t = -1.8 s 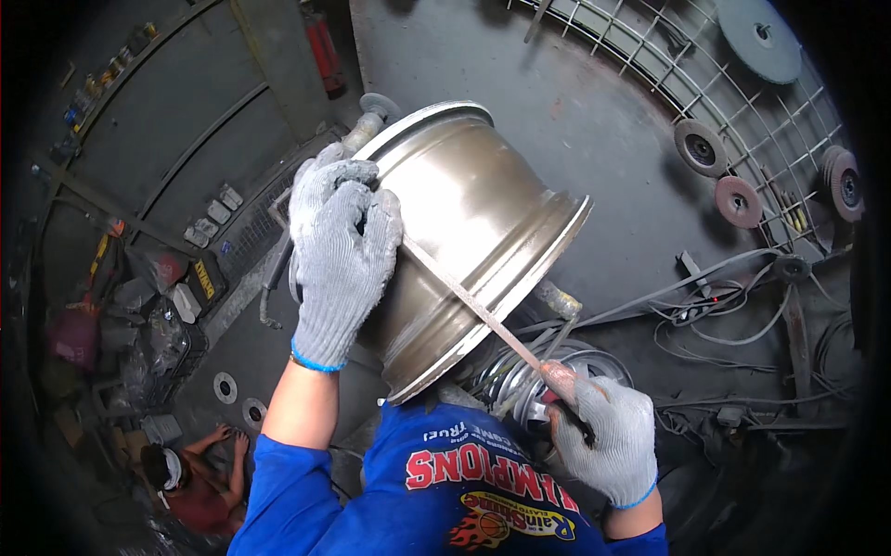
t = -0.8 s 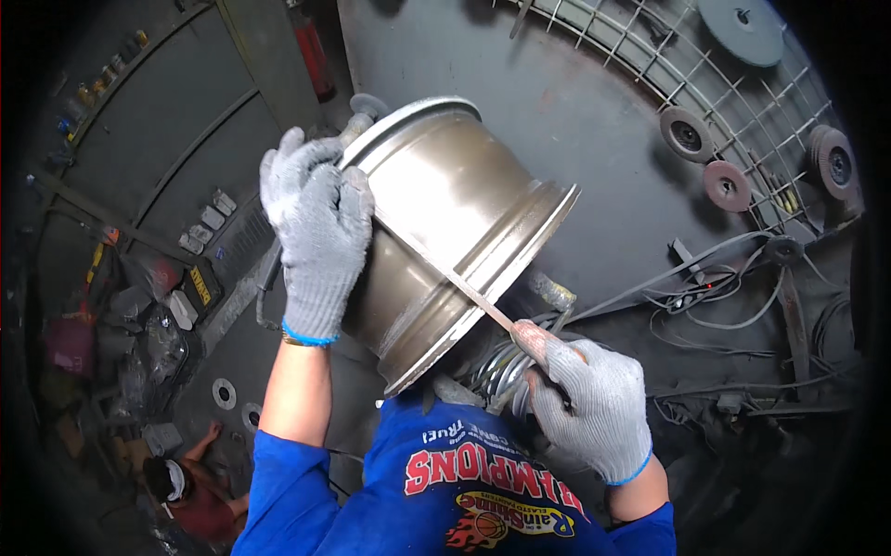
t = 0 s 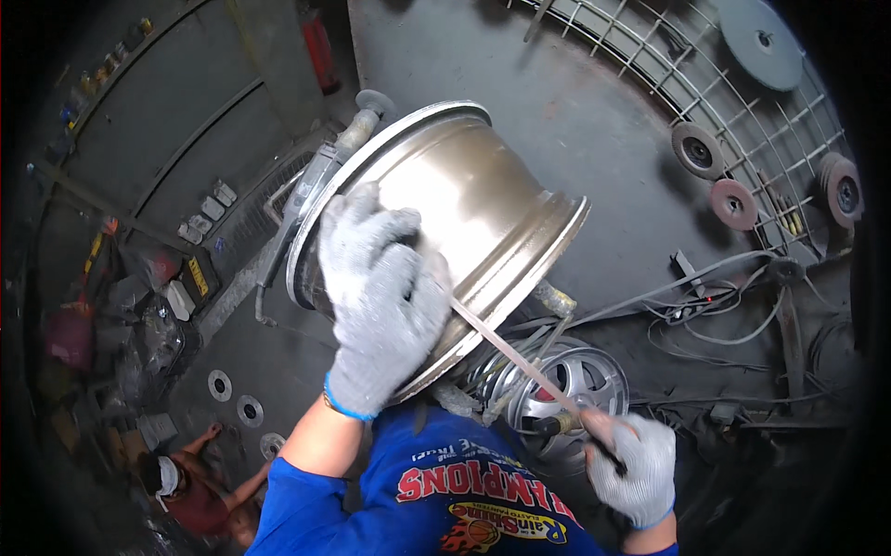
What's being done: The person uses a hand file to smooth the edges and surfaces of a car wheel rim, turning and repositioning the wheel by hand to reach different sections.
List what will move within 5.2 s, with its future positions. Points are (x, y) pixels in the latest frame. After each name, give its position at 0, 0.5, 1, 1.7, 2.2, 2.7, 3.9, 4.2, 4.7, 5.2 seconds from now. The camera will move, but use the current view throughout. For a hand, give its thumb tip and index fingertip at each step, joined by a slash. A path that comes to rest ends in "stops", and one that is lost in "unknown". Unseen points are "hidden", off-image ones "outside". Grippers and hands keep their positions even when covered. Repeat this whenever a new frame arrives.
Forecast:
long metal hand file with black and yellow handle: (512, 354) (500, 347) (483, 323) (527, 360) (517, 364) (508, 357) (512, 359) (458, 306) (470, 293) (466, 296)
left hand: (424, 253)/(409, 258) (392, 247)/(384, 258) (386, 228)/(372, 230) (417, 262)/(404, 271) (407, 259)/(393, 270) (394, 252)/(384, 264) (403, 258)/(390, 265) (346, 209)/(333, 212) (360, 193)/(347, 201) (359, 195)/(346, 197)
right hand: (585, 444)/(576, 409) (581, 435)/(569, 398) (578, 413)/(567, 372) (610, 446)/(598, 410) (590, 451)/(587, 415) (592, 437)/(578, 405) (599, 435)/(583, 402) (550, 401)/(528, 365) (558, 392)/(538, 347) (557, 395)/(540, 355)

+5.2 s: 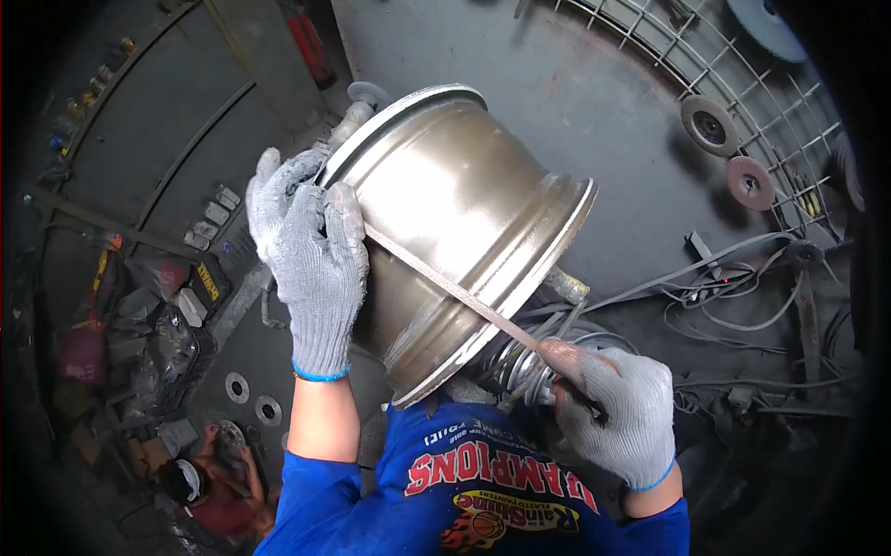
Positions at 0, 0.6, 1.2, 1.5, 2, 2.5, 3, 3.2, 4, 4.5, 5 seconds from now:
long metal hand file with black and yellow handle: (469, 300) (479, 315) (504, 348) (485, 323) (487, 323) (492, 311) (503, 307) (517, 357) (479, 292) (460, 334) (451, 314)
left hand: (349, 197)/(335, 199) (350, 215)/(341, 221) (383, 245)/(374, 251) (369, 212)/(357, 224) (381, 201)/(372, 202) (386, 190)/(375, 190) (393, 180)/(392, 167) (416, 228)/(414, 220) (386, 130)/(372, 149) (293, 200)/(307, 220) (281, 185)/(282, 227)
right hand: (571, 400)/(552, 360) (580, 407)/(560, 369) (596, 437)/(579, 402) (577, 421)/(561, 383) (562, 429)/(556, 389) (565, 425)/(561, 384) (575, 413)/(567, 370) (575, 445)/(571, 404) (512, 366)/(525, 324) (513, 400)/(516, 348) (507, 377)/(505, 328)

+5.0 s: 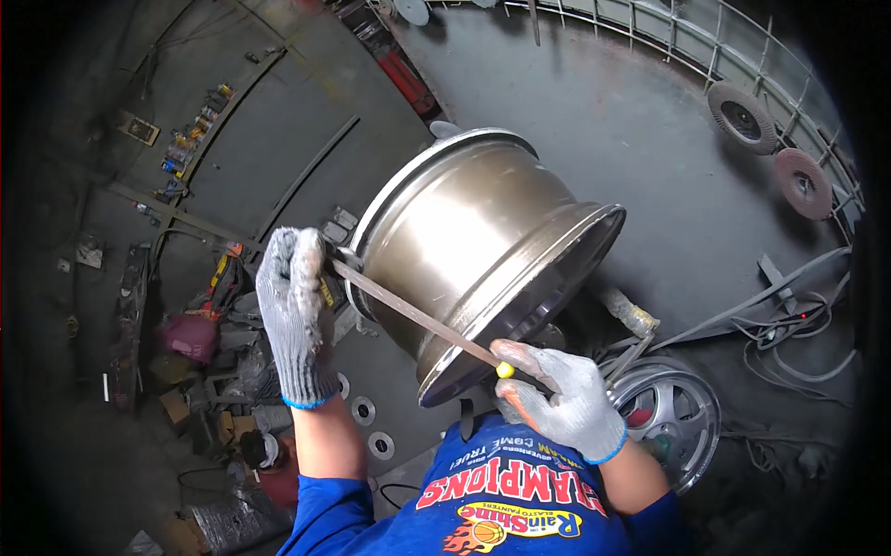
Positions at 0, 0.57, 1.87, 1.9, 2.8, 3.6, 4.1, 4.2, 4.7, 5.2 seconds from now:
long metal hand file with black and yellow handle: (441, 329) (438, 339) (466, 366) (468, 370) (413, 318) (470, 350) (454, 345) (429, 326) stops
left hand: (314, 237)/(325, 260) (308, 254)/(324, 271) (333, 282)/(349, 289) (345, 289)/(363, 292) (285, 225)/(319, 234) (348, 261)/(378, 280) (328, 253)/(363, 273) (307, 236)/(341, 257) (314, 229)/(348, 253) (311, 231)/(348, 254)
right hand: (504, 394)/(504, 349) (513, 406)/(507, 361) (528, 423)/(521, 378) (538, 426)/(530, 383) (493, 391)/(493, 351) (541, 410)/(535, 375) (527, 406)/(523, 374) (514, 396)/(509, 363) (517, 387)/(513, 352) (519, 391)/(514, 353)

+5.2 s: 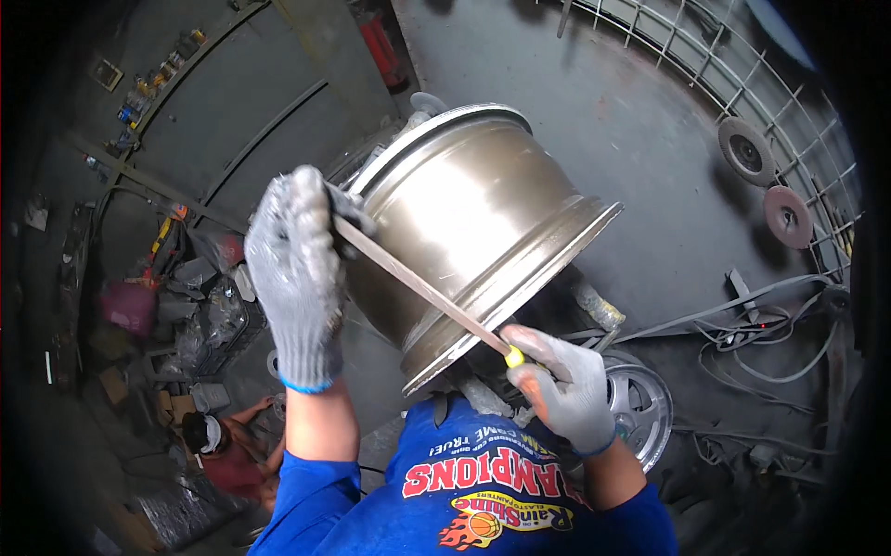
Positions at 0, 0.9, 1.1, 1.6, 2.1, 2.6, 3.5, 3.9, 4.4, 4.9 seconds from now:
long metal hand file with black and yellow handle: (443, 303) (449, 300) (498, 350) (497, 356) (505, 361) (505, 365) (473, 334) (449, 301) (452, 309) (454, 307)
left hand: (313, 179)/(349, 214) (338, 171)/(365, 206) (400, 239)/(412, 247) (397, 238)/(407, 247) (414, 255)/(417, 259) (431, 266)/(415, 251) (374, 210)/(395, 232) (328, 174)/(356, 181) (338, 192)/(361, 181) (343, 177)/(369, 184)
right hand: (516, 379)/(514, 340) (517, 390)/(518, 351) (538, 411)/(538, 377) (539, 414)/(540, 378) (538, 417)/(543, 382) (534, 423)/(543, 382) (516, 402)/(521, 363) (506, 387)/(513, 342) stops

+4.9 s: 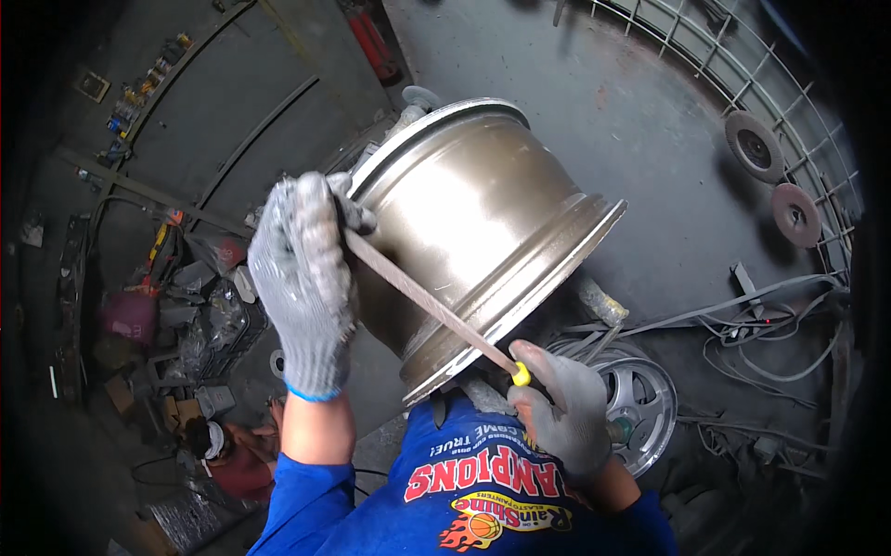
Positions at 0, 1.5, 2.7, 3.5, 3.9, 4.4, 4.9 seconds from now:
long metal hand file with black and yellow handle: (451, 320) (454, 322) (507, 360) (484, 341) (461, 320) (461, 319) (474, 335)
left hand: (326, 190)/(356, 194) (327, 204)/(355, 206) (429, 278)/(418, 272) (384, 252)/(383, 232) (346, 217)/(348, 200) (329, 207)/(361, 196) (381, 235)/(379, 219)
right hand: (512, 396)/(520, 352) (517, 397)/(520, 358) (536, 409)/(541, 372) (536, 400)/(537, 362) (523, 389)/(528, 349) (540, 398)/(539, 356) (534, 403)/(532, 357)

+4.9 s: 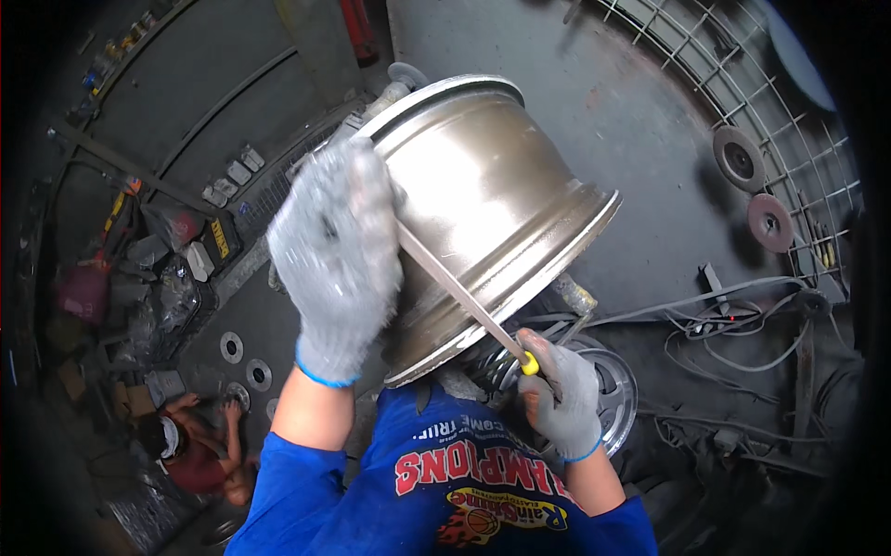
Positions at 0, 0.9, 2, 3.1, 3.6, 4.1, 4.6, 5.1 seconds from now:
long metal hand file with black and yellow handle: (475, 309) (496, 322) (472, 283) (484, 313) (477, 313) (493, 337) (490, 335) (499, 343)
left hand: (396, 188)/(388, 174) (417, 198)/(402, 209) (374, 141)/(363, 177) (411, 184)/(406, 197) (370, 175)/(374, 200) (422, 208)/(416, 227) (401, 214)/(404, 223) (417, 239)/(415, 240)
right hand: (521, 384)/(523, 335) (536, 391)/(539, 357) (525, 364)/(528, 326) (523, 374)/(529, 341) (521, 376)/(525, 342) (520, 396)/(530, 356) (518, 391)/(530, 350) (521, 388)/(534, 349)

